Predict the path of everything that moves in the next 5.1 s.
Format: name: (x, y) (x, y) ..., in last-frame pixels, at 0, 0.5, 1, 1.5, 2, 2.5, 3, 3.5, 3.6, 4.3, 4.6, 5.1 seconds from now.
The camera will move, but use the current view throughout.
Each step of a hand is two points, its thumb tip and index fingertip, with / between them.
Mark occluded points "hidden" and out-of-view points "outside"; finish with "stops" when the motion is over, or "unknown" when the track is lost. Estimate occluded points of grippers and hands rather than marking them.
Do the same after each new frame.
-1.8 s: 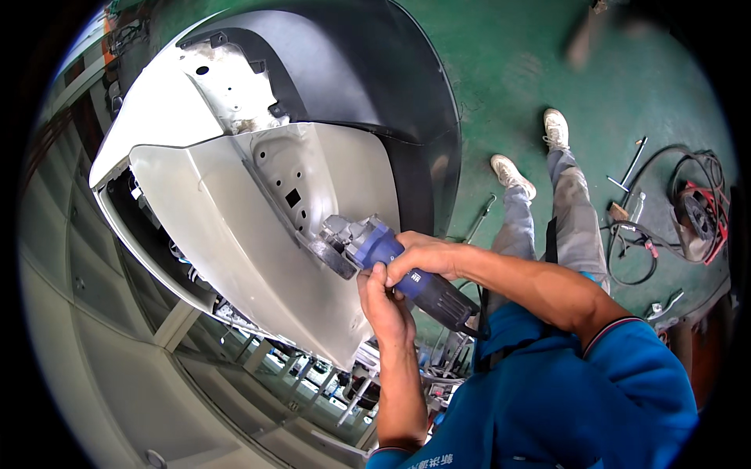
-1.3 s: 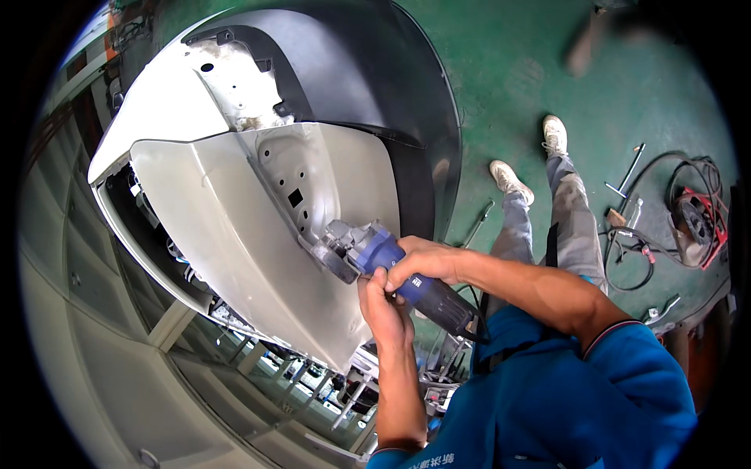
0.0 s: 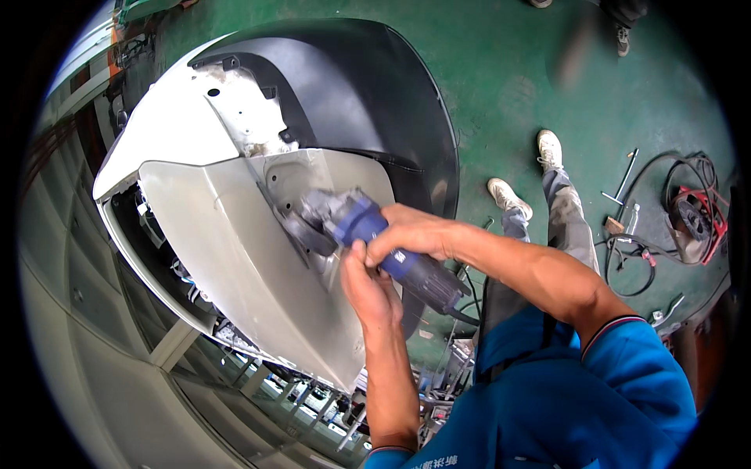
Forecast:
blue angle grinder: (375, 238) (372, 230) (373, 231) (473, 249) (465, 248) (499, 262) (512, 257) (510, 263) (497, 265) (392, 264) (473, 267) (519, 284)
left hand: (351, 245)/(365, 231) (349, 241)/(366, 227) (346, 238)/(366, 225) (457, 265)/(455, 251) (456, 268)/(453, 245) (493, 285)/(494, 272) (504, 282)/(505, 269) (500, 285)/(500, 271) (485, 287)/(487, 272) (382, 291)/(389, 261) (492, 351)/(475, 327) (496, 366)/(484, 344)
right hand: (370, 259)/(363, 249) (369, 254)/(368, 250) (370, 253)/(365, 245) (476, 267)/(457, 255) (471, 275)/(452, 256) (505, 285)/(495, 266) (514, 276)/(505, 259) (510, 283)/(502, 267) (498, 287)/(489, 268) (393, 283)/(388, 273) (465, 278)/(462, 264) (518, 276)/(511, 274)

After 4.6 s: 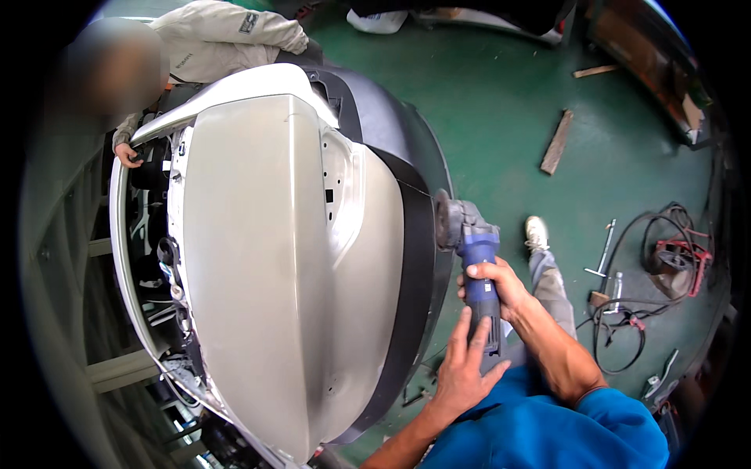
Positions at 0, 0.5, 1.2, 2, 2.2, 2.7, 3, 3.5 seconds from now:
blue angle grinder: (479, 263) (519, 305) (543, 327) (417, 433) (400, 442) (367, 437) (363, 420) (354, 372)
left hand: (505, 360)/(487, 317) (503, 402)/(488, 371) (453, 455)/(449, 453) outside outside outside (336, 456)/(330, 453) (366, 442)/(365, 438)
right hand: (472, 269)/(468, 267) (517, 304)/(508, 311) (525, 328)/(525, 335) (396, 450)/(409, 448) (379, 457)/(391, 456) (346, 446)/(356, 447) (346, 424)/(352, 424) (350, 383)/(350, 376)

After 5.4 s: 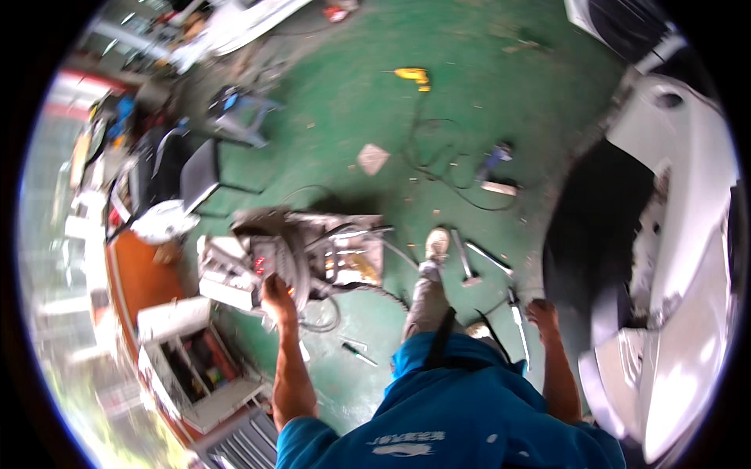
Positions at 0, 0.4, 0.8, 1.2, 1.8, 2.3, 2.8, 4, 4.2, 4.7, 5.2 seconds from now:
black spot welding gun with brass tip: hidden hidden (430, 379) (430, 379) (430, 379) (430, 379) (428, 386) (443, 440) (478, 432) (509, 416) (575, 398)
ground clamp with grey cable: hidden hidden (443, 360) (443, 360) (443, 360) (443, 360) (446, 358) (605, 382) (625, 355) (632, 345) (634, 337)
left hand: (278, 275)/(280, 276) (382, 279)/(381, 279) (462, 149)/(463, 149) (574, 259)/(574, 255) (548, 324)/(548, 319) (472, 368)/(477, 365) (447, 346)/(453, 346) (592, 362)/(595, 355) (613, 336)/(620, 328) (623, 327)/(628, 321) (624, 318)/(624, 311)
right hand: (532, 305)/(531, 306) (514, 378)/(511, 380) (407, 364)/(399, 363) (414, 317)/(408, 313) (403, 378)/(397, 372) (419, 378)/(410, 376) (423, 379)/(419, 375) (436, 441)/(451, 431) (472, 434)/(482, 419) (502, 417)/(512, 401) (577, 390)/(582, 388)

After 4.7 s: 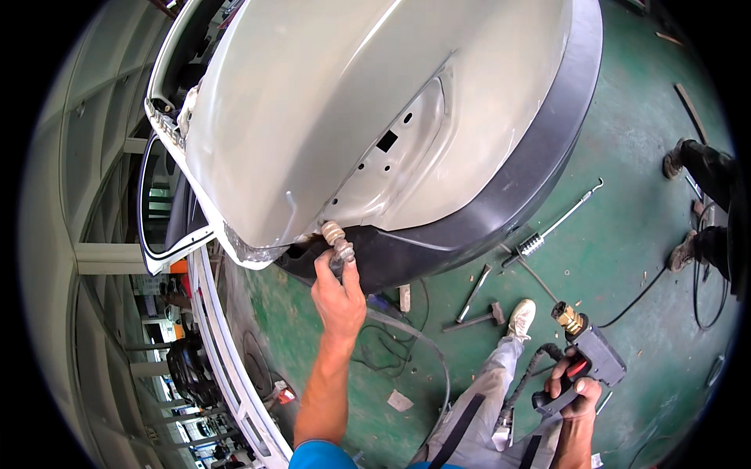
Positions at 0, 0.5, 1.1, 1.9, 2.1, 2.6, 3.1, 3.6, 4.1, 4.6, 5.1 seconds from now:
black spot welding gun with brass tip: (596, 351) (511, 276) (444, 258) (435, 259) (474, 261) (661, 338) (657, 300) (660, 291) hidden hidden hidden
ground clamp with grey cable: (340, 244) (332, 248) (332, 250) (327, 251) (335, 243) stops
left hand: (349, 259)/(340, 252) (344, 258)/(337, 264) (347, 261)/(335, 259) (339, 261)/(330, 260) (347, 255)/(338, 252) (383, 325)/(358, 304) outside outside (437, 467)/outside outside (528, 430)/(531, 435)
right hand: (580, 384)/(570, 349) (478, 302)/(485, 270) (429, 277)/(439, 243) (426, 277)/(430, 245) (451, 278)/(464, 237) (646, 354)/(641, 330) (662, 314)/(644, 304) (669, 315)/(645, 312) unknown

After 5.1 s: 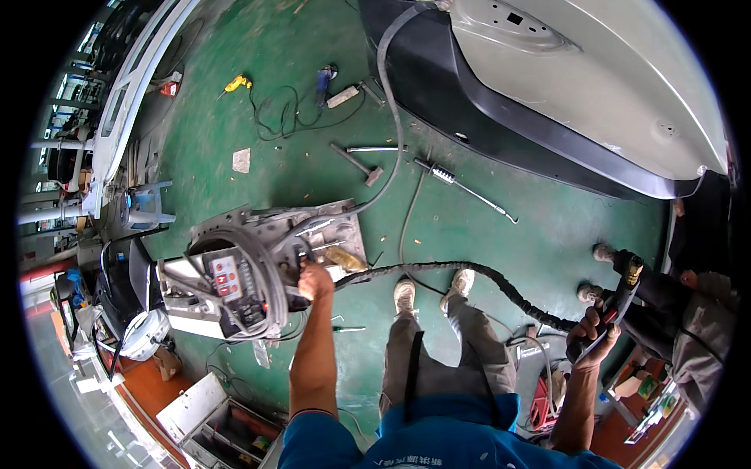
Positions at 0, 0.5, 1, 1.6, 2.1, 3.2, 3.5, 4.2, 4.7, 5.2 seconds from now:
black spot welding gun with brass tip: (616, 307) (610, 345) (602, 356) (607, 355) (608, 353) (604, 357) (603, 362) (599, 359) (590, 358) (591, 362)
spot welder machine on cart: (246, 276) (273, 252) stops
bunch of small metal washers: hidden hidden hidden hidden (225, 301) (219, 290) (190, 326) (208, 317) (214, 318) (215, 308)
left hand: (312, 263)/(308, 270) (345, 307)/(335, 292) (243, 293)/(225, 292) (242, 290)/(234, 285) (220, 306)/(215, 298) (216, 293)/(214, 291) (186, 326)/(190, 318) (211, 313)/(202, 308) (217, 318)/(213, 316) (219, 312)/(220, 306)
right hand: (613, 326)/(600, 299) (597, 372)/(587, 334) (588, 380)/(577, 349) (594, 378)/(586, 348) (598, 372)/(591, 345) (593, 375)/(586, 350) (592, 379)/(586, 355) (588, 377)/(581, 352) (580, 377)/(572, 353) (581, 380)/(571, 355)

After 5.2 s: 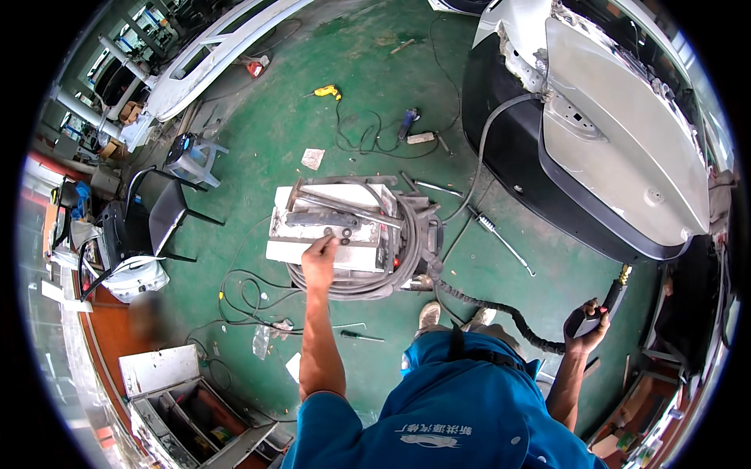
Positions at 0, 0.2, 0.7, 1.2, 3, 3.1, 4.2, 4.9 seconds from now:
black spot welding gun with brass tip: (610, 301) (611, 303) (608, 314) (623, 323) (689, 277) (689, 277) (676, 262) (677, 265)
bunch of small metal washers: (329, 240) (345, 240) (337, 239) (433, 243) (668, 235) (668, 235) (688, 236) (688, 230)
left hand: (335, 243)/(332, 241) (356, 245)/(345, 233) (345, 242)/(338, 239) (431, 229)/(441, 231) (670, 231)/(669, 234) (670, 231)/(669, 234) (690, 232)/(690, 234) (689, 228)/(689, 227)
right hand: (606, 314)/(598, 301) (606, 317)/(599, 304) (603, 326)/(596, 320) (614, 338)/(607, 313) (689, 270)/(686, 265) (689, 270)/(686, 266) (679, 257)/(676, 253) (680, 259)/(678, 255)

